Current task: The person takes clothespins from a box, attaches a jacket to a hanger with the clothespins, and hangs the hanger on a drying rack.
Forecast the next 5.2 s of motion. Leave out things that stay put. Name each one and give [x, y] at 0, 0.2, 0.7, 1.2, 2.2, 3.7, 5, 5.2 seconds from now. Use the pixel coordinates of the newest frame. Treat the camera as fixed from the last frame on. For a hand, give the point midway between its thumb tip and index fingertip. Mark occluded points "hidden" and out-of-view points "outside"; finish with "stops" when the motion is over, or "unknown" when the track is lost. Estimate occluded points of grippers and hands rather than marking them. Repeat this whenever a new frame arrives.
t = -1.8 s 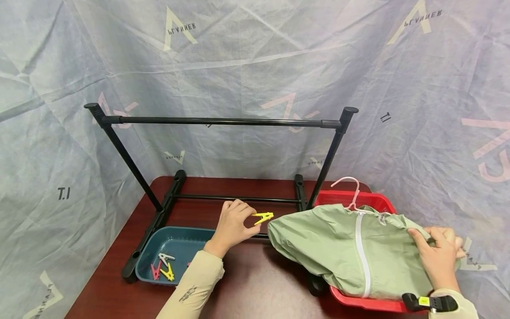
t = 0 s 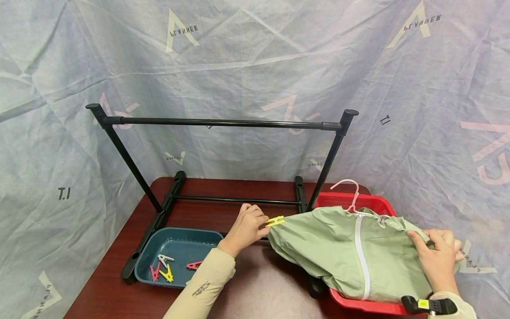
yellow clothespin: [276, 221] [277, 221] [281, 220] [284, 220] [289, 220] [292, 219] stops
left hand: [270, 224] [272, 224] [272, 226] [276, 226] [283, 224] [290, 221] [296, 220] [296, 220]

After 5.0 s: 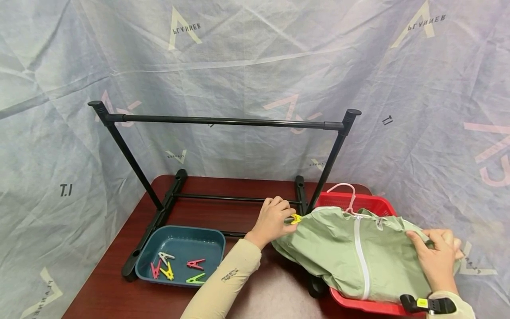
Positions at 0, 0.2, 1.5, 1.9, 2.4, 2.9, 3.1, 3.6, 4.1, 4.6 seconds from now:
yellow clothespin: [295, 219] [295, 219] [296, 217] [296, 217] [296, 215] [297, 214] [296, 214] [297, 211] stops
pink hanger: [351, 206] [351, 206] [354, 206] [354, 206] [355, 205] [357, 203] [358, 203] [359, 200] [361, 199] [362, 197]
gray clothespin: [380, 222] [380, 223] [381, 223] [383, 223] [384, 222] [386, 220] [387, 220] [388, 216] [391, 215] [392, 212]
left hand: [297, 219] [297, 219] [293, 220] [292, 227] [296, 232] [296, 233] [297, 233] [297, 232] [296, 232] [296, 228]

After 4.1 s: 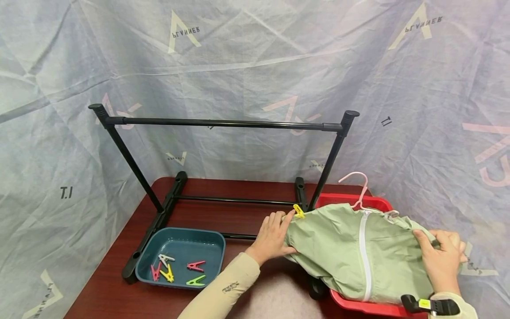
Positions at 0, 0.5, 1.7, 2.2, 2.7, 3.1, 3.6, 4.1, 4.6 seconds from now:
yellow clothespin: [299, 211] [299, 209] [299, 207] [297, 207] [295, 207] [294, 208] [294, 210] [292, 213] [289, 217]
pink hanger: [361, 199] [362, 197] [360, 194] [355, 193] [351, 192] [348, 193] [348, 195] [346, 196] [344, 197]
gray clothespin: [391, 214] [392, 212] [391, 209] [385, 206] [380, 204] [377, 204] [376, 206] [374, 207] [372, 208]
left hand: [296, 233] [296, 229] [294, 228] [293, 227] [291, 228] [291, 231] [291, 235] [290, 239] [288, 244]
right hand: [421, 236] [420, 236] [418, 234] [414, 232] [407, 230] stops

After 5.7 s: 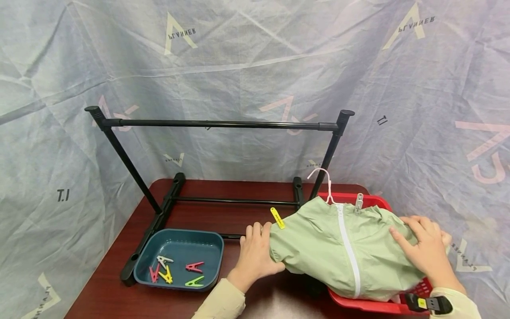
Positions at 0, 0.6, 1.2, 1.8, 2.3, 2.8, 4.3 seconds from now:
yellow clothespin: [277, 218] [270, 217] [259, 215] [251, 215] [243, 216] [235, 216] [224, 216]
green and white jacket: [347, 247] [341, 243] [334, 237] [329, 232] [325, 229] [318, 225] [307, 224]
pink hanger: [330, 193] [320, 188] [304, 181] [294, 178] [285, 176] [273, 175] [261, 174]
gray clothespin: [359, 202] [349, 193] [333, 184] [321, 178] [310, 175] [298, 172] [284, 170]
left hand: [278, 245] [272, 243] [264, 241] [257, 240] [251, 240] [244, 240] [233, 239]
right hand: [397, 226] [397, 221] [400, 216] [403, 219] [406, 222] [401, 231] [374, 263]

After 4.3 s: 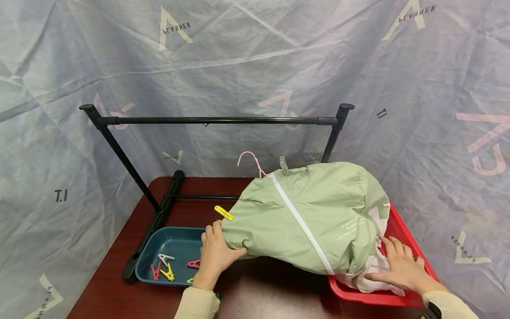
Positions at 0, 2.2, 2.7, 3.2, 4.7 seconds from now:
yellow clothespin: [224, 213] [222, 215] [222, 216] [221, 216] [212, 214]
green and white jacket: [308, 219] [304, 222] [303, 223] [302, 223] [297, 221]
left hand: [234, 236] [231, 238] [231, 239] [230, 239] [223, 236]

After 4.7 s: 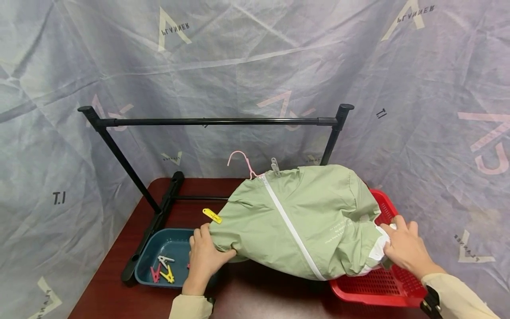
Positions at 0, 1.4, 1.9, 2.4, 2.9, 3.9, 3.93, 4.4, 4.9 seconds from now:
yellow clothespin: [212, 215] [203, 207] [195, 205] [189, 203] [179, 200] [164, 193] [165, 194] [171, 192] [179, 193]
green and white jacket: [297, 222] [282, 214] [271, 211] [261, 210] [252, 210] [236, 210] [236, 211] [238, 216] [242, 220]
pink hanger: [251, 171] [249, 160] [243, 157] [237, 155] [228, 152] [217, 149] [218, 150] [226, 154] [234, 157]
gray clothespin: [275, 167] [276, 157] [270, 154] [264, 153] [256, 151] [244, 149] [245, 150] [251, 157] [259, 162]
left hand: [223, 238] [214, 231] [206, 228] [199, 226] [190, 223] [174, 218] [174, 218] [177, 216] [184, 217]
right hand: [386, 238] [349, 203] [335, 201] [318, 198] [299, 192] [290, 198] [289, 199] [274, 209] [263, 222]

